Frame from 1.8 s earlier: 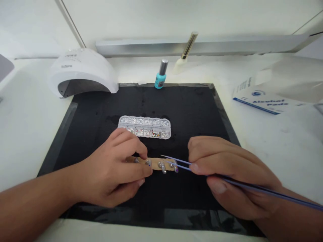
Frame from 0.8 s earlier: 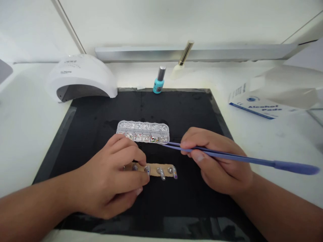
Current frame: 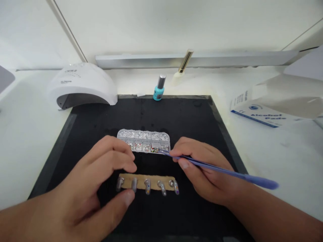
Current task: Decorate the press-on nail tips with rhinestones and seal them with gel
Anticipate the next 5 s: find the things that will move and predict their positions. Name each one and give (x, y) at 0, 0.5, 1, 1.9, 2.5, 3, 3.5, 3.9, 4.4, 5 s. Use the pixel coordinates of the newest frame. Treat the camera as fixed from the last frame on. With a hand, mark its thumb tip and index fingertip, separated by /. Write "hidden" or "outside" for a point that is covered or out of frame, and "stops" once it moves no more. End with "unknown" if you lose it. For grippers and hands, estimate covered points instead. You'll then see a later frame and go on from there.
blue-purple tweezers: (209, 167) (205, 164) (201, 160) (196, 165) (201, 163) (202, 198) (196, 197) (202, 206) (197, 197) (207, 197)
left hand: (121, 178)/(134, 170) (141, 146)/(150, 140) (142, 145)/(151, 140) (142, 146)/(151, 142) (141, 146)/(150, 142) (132, 164)/(141, 173) (130, 175)/(143, 188) (131, 181)/(145, 190) (132, 182)/(141, 189) (135, 182)/(145, 190)
right hand: (180, 158)/(171, 157) (181, 159)/(171, 156) (180, 158)/(170, 156) (180, 162)/(168, 162) (187, 164)/(174, 163) (201, 206)/(185, 201) (183, 188)/(178, 202) (177, 225)/(177, 218) (188, 197)/(178, 205) (189, 200)/(184, 201)

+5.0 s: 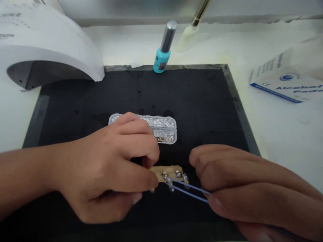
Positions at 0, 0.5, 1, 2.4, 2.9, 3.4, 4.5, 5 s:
blue-purple tweezers: (252, 218) hidden hidden hidden (287, 152) (307, 162) (277, 150) (254, 125)
clear rhinestone compartment box: (143, 128) (143, 128) (144, 130) (142, 127) (140, 121) (140, 121) (141, 126) (143, 126)
left hand: (137, 184)/(150, 192) (138, 183)/(147, 190) (136, 145)/(146, 145) (135, 134)/(154, 130) (133, 135)/(146, 111) (135, 134)/(142, 112) (137, 138)/(143, 118) (140, 124)/(142, 115)

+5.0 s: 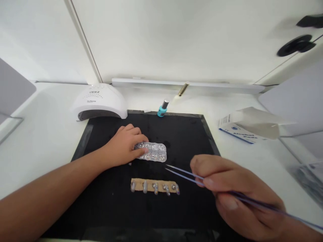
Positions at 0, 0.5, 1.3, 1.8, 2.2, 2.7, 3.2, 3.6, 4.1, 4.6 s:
blue-purple tweezers: (199, 154) (190, 142) (185, 149) (177, 152) (177, 151) (176, 151) (177, 152) stops
left hand: (146, 149)/(147, 143) (146, 147)/(150, 147) (146, 158)/(153, 157) (149, 155)/(147, 162) (150, 156)/(152, 162) (150, 156)/(152, 162) (149, 155)/(147, 163) stops

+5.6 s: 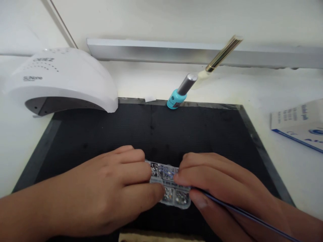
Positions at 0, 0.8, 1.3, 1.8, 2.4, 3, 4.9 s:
clear rhinestone compartment box: (154, 180) (154, 180) (149, 189) (142, 196) (142, 209) (142, 209) (154, 180)
left hand: (151, 190)/(147, 201) (151, 190)/(150, 199) (145, 196)/(160, 190) (131, 180)/(148, 178) outside outside (141, 193)/(158, 177)

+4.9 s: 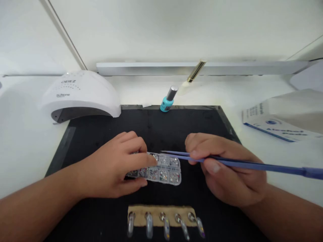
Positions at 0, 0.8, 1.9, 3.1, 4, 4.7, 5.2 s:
blue-purple tweezers: (227, 163) (199, 166) (196, 171) hidden outside outside outside
clear rhinestone compartment box: (152, 167) (152, 164) (151, 164) (148, 169) (145, 175) stops
left hand: (144, 178)/(156, 164) (145, 173)/(152, 180) (145, 174)/(151, 180) (144, 178)/(151, 173) (130, 218)/(127, 238) (130, 223)/outside (130, 224)/outside
right hand: (203, 158)/(190, 154) (176, 160)/(169, 161) (178, 165)/(171, 168) outside outside outside outside

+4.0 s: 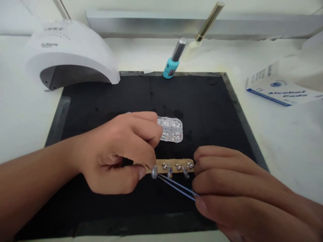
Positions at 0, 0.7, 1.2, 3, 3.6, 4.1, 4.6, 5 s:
blue-purple tweezers: (237, 220) (230, 217) (229, 217) (282, 96) (218, 118) (211, 120) stops
left hand: (143, 162)/(142, 176) (143, 166)/(140, 185) (143, 168)/(135, 185) (153, 136)/(163, 129) (153, 133)/(164, 137) stops
right hand: (205, 193)/(202, 210) (199, 184)/(195, 202) (204, 196)/(195, 205) (242, 101)/(222, 98) (191, 120)/(185, 121) (190, 120)/(181, 121) (188, 121)/(181, 124) (189, 122)/(181, 124)

